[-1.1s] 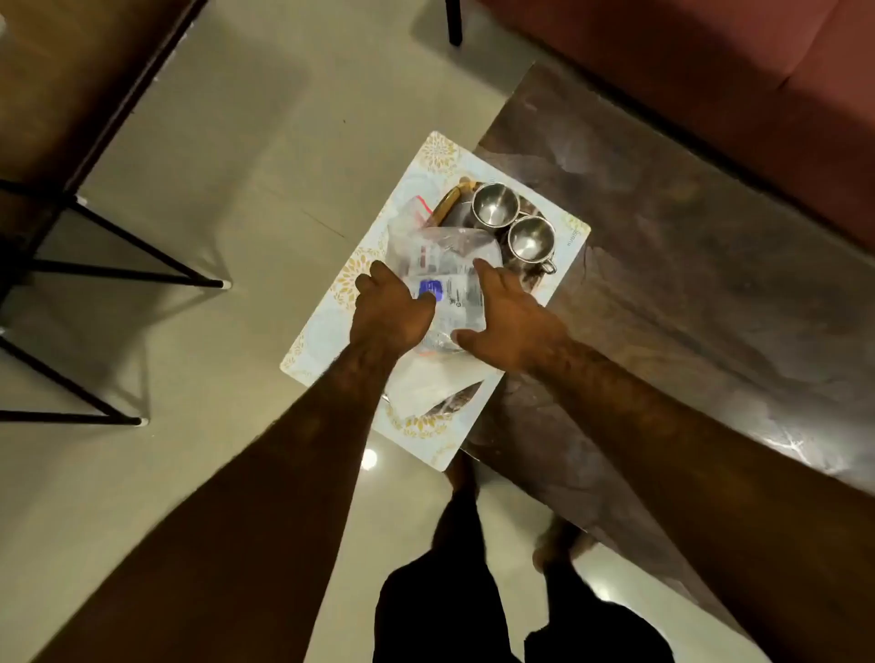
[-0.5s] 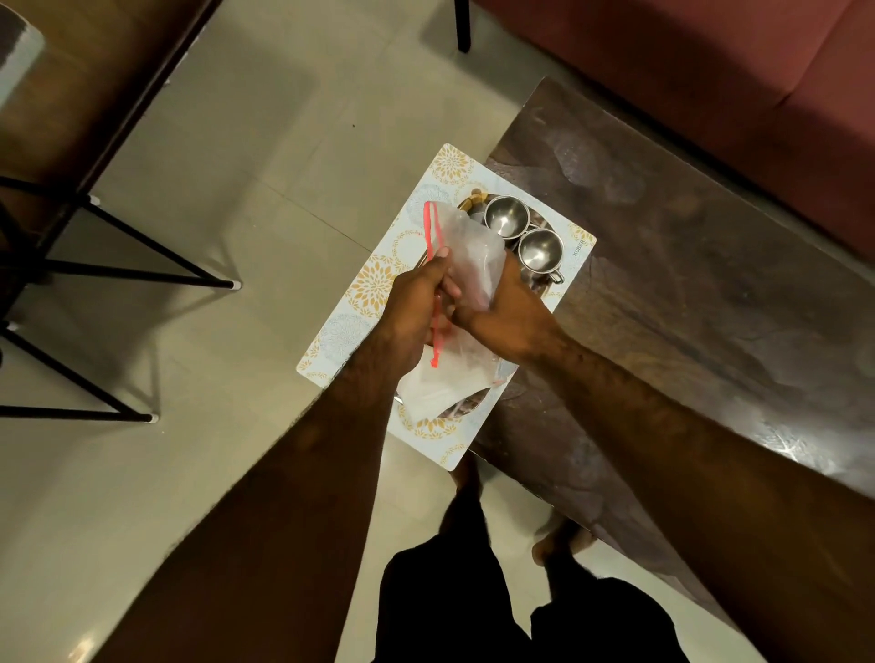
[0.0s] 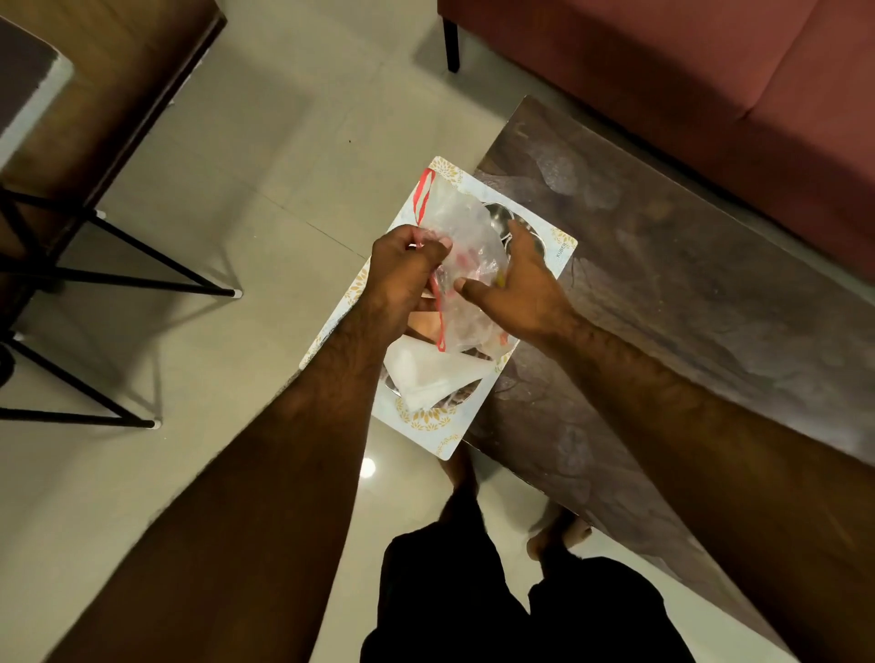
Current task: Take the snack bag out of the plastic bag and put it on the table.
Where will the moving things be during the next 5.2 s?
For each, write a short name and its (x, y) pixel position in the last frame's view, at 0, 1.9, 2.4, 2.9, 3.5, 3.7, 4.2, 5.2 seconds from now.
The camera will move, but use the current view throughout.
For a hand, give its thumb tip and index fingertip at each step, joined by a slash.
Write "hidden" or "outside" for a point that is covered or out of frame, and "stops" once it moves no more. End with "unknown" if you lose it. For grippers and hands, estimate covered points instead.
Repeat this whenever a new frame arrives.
clear plastic zip bag with red seal: (462, 260) (464, 240) (491, 231) (471, 281) (479, 297) (473, 291) (476, 226) (478, 220)
pink snack packet: hidden hidden hidden (484, 204) (559, 190) (580, 191) (632, 334) (564, 326)
orange snack packet: hidden (447, 300) (461, 303) (477, 293) (497, 281) (496, 277) (484, 270) (483, 268)
left hand: (446, 236)/(447, 243) (390, 236)/(394, 234) (450, 234)/(467, 217) (479, 130)/(499, 175) (505, 238)/(498, 209) (495, 241)/(497, 212) (436, 238)/(461, 225) (425, 261)/(453, 247)
right hand: (455, 269)/(495, 216) (402, 270)/(442, 225) unknown

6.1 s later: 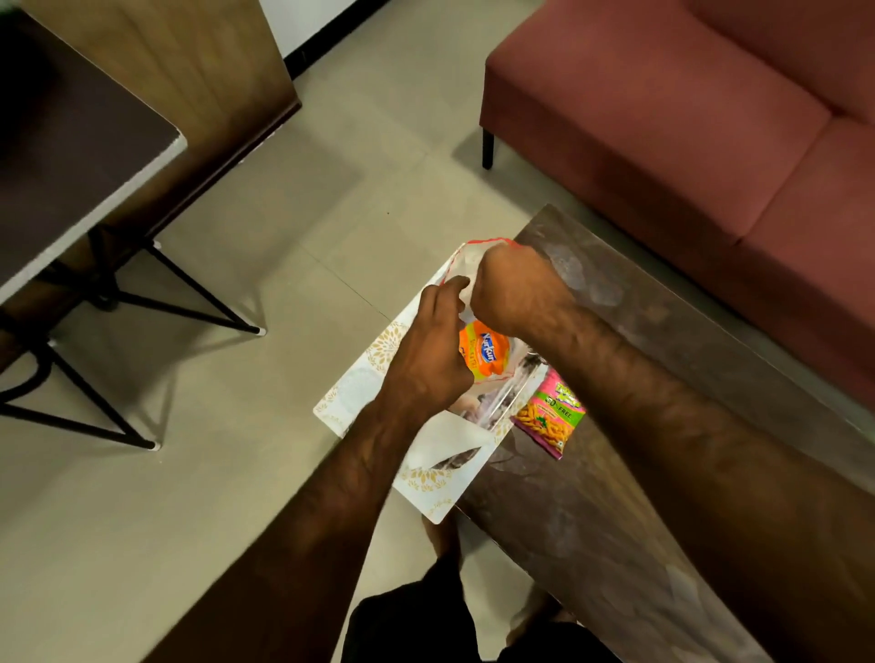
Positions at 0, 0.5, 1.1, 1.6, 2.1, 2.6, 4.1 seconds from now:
clear plastic zip bag with red seal: (485, 335) (495, 301) (502, 303) (472, 319) (511, 384) (513, 385) (524, 340)
orange snack packet: (484, 349) (475, 374) (484, 362) (504, 313) (528, 282) (574, 284) (535, 454)
left hand: (478, 361)/(471, 287) (437, 368)/(455, 287) (461, 352)/(465, 282) (488, 363)/(468, 262) (530, 352)/(485, 297) (520, 358)/(491, 290) (485, 345)/(488, 318)
right hand: (479, 289)/(482, 296) (456, 348)/(462, 320) (463, 319)/(467, 309) (514, 273)/(505, 277) (559, 248)/(543, 266) (574, 292)/(572, 294) (557, 474)/(559, 465)

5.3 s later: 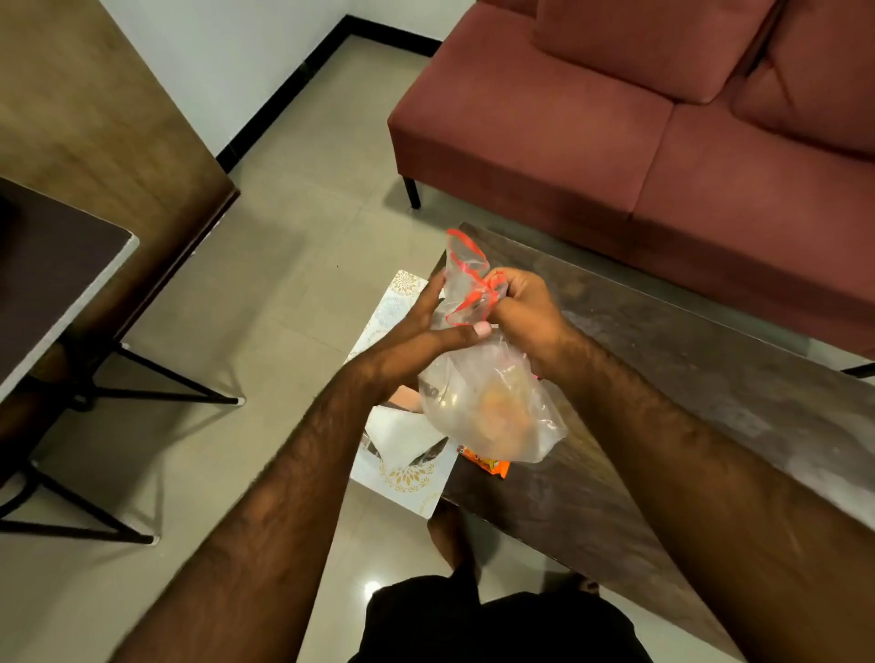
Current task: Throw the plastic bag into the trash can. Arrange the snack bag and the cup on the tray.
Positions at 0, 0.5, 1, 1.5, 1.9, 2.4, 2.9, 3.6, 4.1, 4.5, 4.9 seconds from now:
clear plastic zip bag with red seal: (485, 376) (494, 347) (557, 363) (717, 435) outside outside outside outside outside hidden hidden
left hand: (487, 333)/(473, 275) (485, 297)/(496, 286) (562, 304)/(568, 309) (691, 433)/(716, 378) outside outside outside outside outside outside outside
right hand: (465, 308)/(464, 302) (477, 321)/(484, 259) (552, 329)/(551, 330) (737, 426)/(738, 358) outside outside outside outside outside outside outside

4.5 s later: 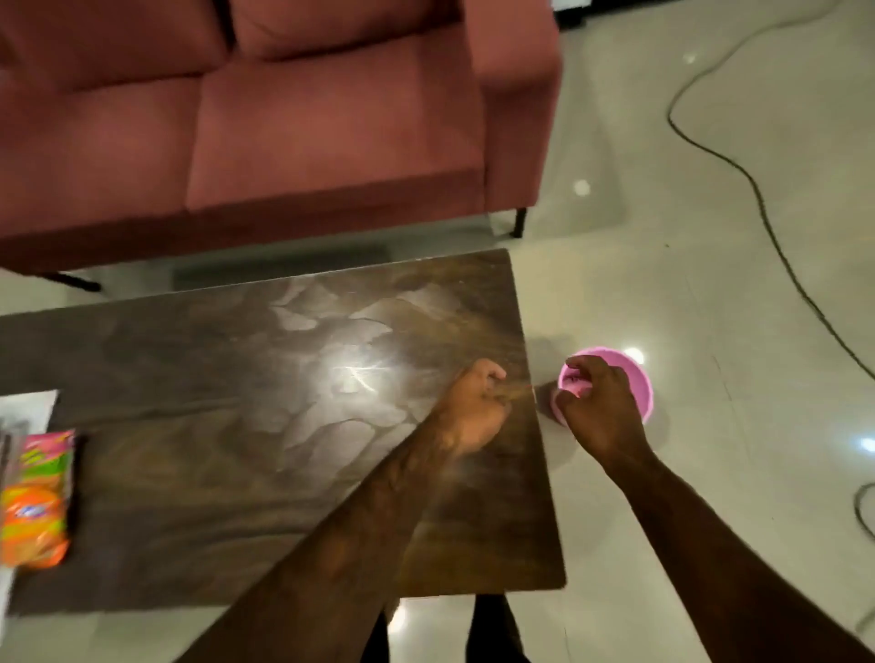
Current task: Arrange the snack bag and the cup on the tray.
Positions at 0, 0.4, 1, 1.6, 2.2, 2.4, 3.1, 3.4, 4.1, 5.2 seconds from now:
pink snack packet: (46, 458) (46, 458) (46, 458) (46, 458) (46, 458) (46, 458) (42, 461) outside outside outside
orange snack packet: (33, 522) (33, 522) (33, 522) (27, 520) (109, 513) (106, 508) outside outside outside (6, 504)
left hand: (503, 403)/(507, 377) (169, 455)/(175, 423) outside outside outside/(11, 506) outside/(18, 501) outside outside outside outside
right hand: (559, 394)/(566, 363) (287, 407)/(288, 368) outside outside/(2, 498) (52, 491)/(82, 471) (50, 483)/(77, 468) (47, 466)/(61, 458) outside outside (6, 491)/(9, 486)

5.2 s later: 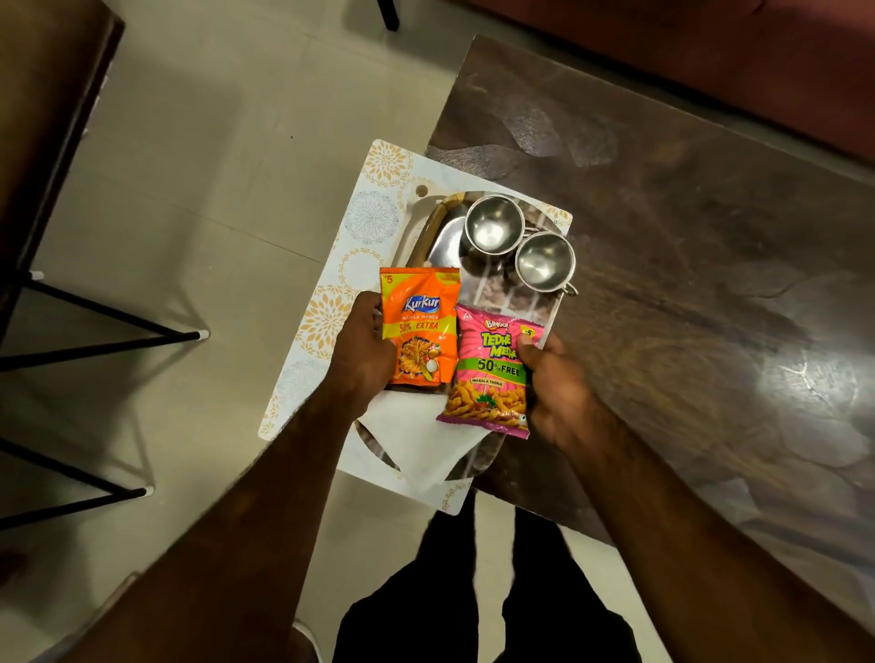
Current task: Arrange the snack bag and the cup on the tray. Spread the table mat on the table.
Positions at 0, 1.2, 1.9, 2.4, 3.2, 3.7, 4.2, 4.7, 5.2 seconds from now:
pink snack packet: (491, 370) (466, 354) (435, 361) (425, 368) (442, 367) (452, 377) stops
orange snack packet: (418, 327) (391, 319) (362, 325) (354, 331) (373, 330) stops
steel serving tray with cups and napkin: (462, 339) (436, 328) (412, 333) (402, 343) (417, 343) stops
white floral table mat: (417, 325) (417, 325) (432, 328) (489, 309) (514, 170) (523, 97) outside (726, 223) (810, 387)
left hand: (391, 333)/(389, 306) (391, 289)/(384, 278) (360, 294)/(354, 282) (350, 301)/(346, 289) (368, 299)/(367, 301) (376, 278)/(344, 267) (558, 267)/(553, 304) (520, 314)/(512, 249) (757, 424)/(743, 379)
right hand: (517, 344)/(505, 332) (480, 313)/(489, 302) (493, 349)/(538, 349) (523, 339)/(540, 333) (578, 176)/(590, 122) (618, 137)/(629, 39) outside outside outside

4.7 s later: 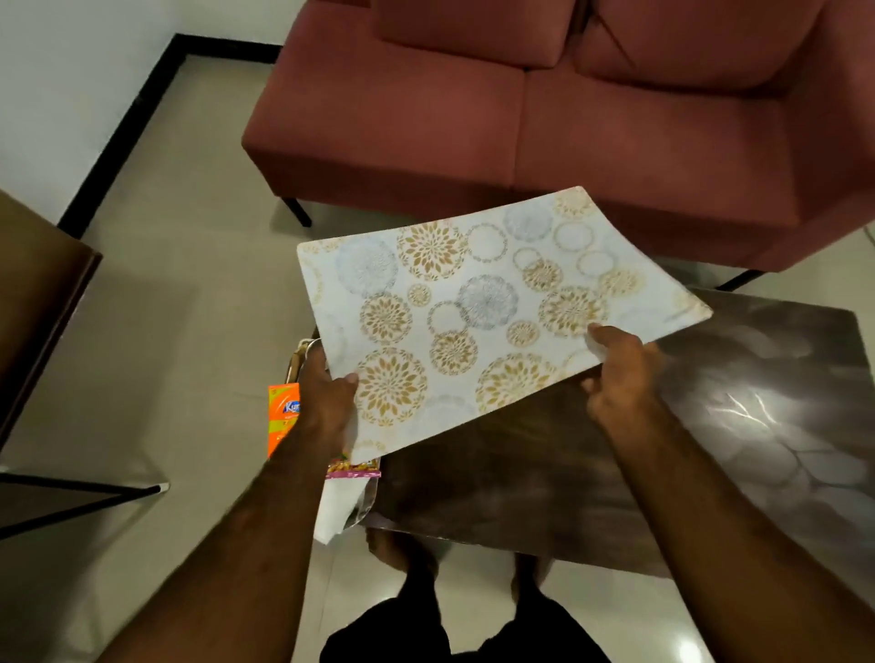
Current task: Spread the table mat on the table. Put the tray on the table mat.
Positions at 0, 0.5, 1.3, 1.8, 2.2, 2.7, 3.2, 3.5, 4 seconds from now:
white floral table mat: (479, 312) (596, 395) (637, 394) (640, 395) (639, 398) (641, 391) stops
left hand: (354, 380)/(344, 348) (498, 410)/(489, 389) (573, 387)/(558, 373) (619, 418)/(606, 363) (619, 434)/(610, 376) (590, 408)/(579, 371) (434, 431)/(418, 407) (316, 442)/(313, 428) (271, 454)/(275, 444)
right hand: (591, 330)/(607, 321) (792, 445)/(786, 423) (785, 451)/(786, 438) (713, 428)/(732, 391) (702, 439)/(722, 399) (690, 428)/(698, 391) (540, 416)/(526, 389) (442, 425)/(428, 407) (388, 439)/(379, 429)

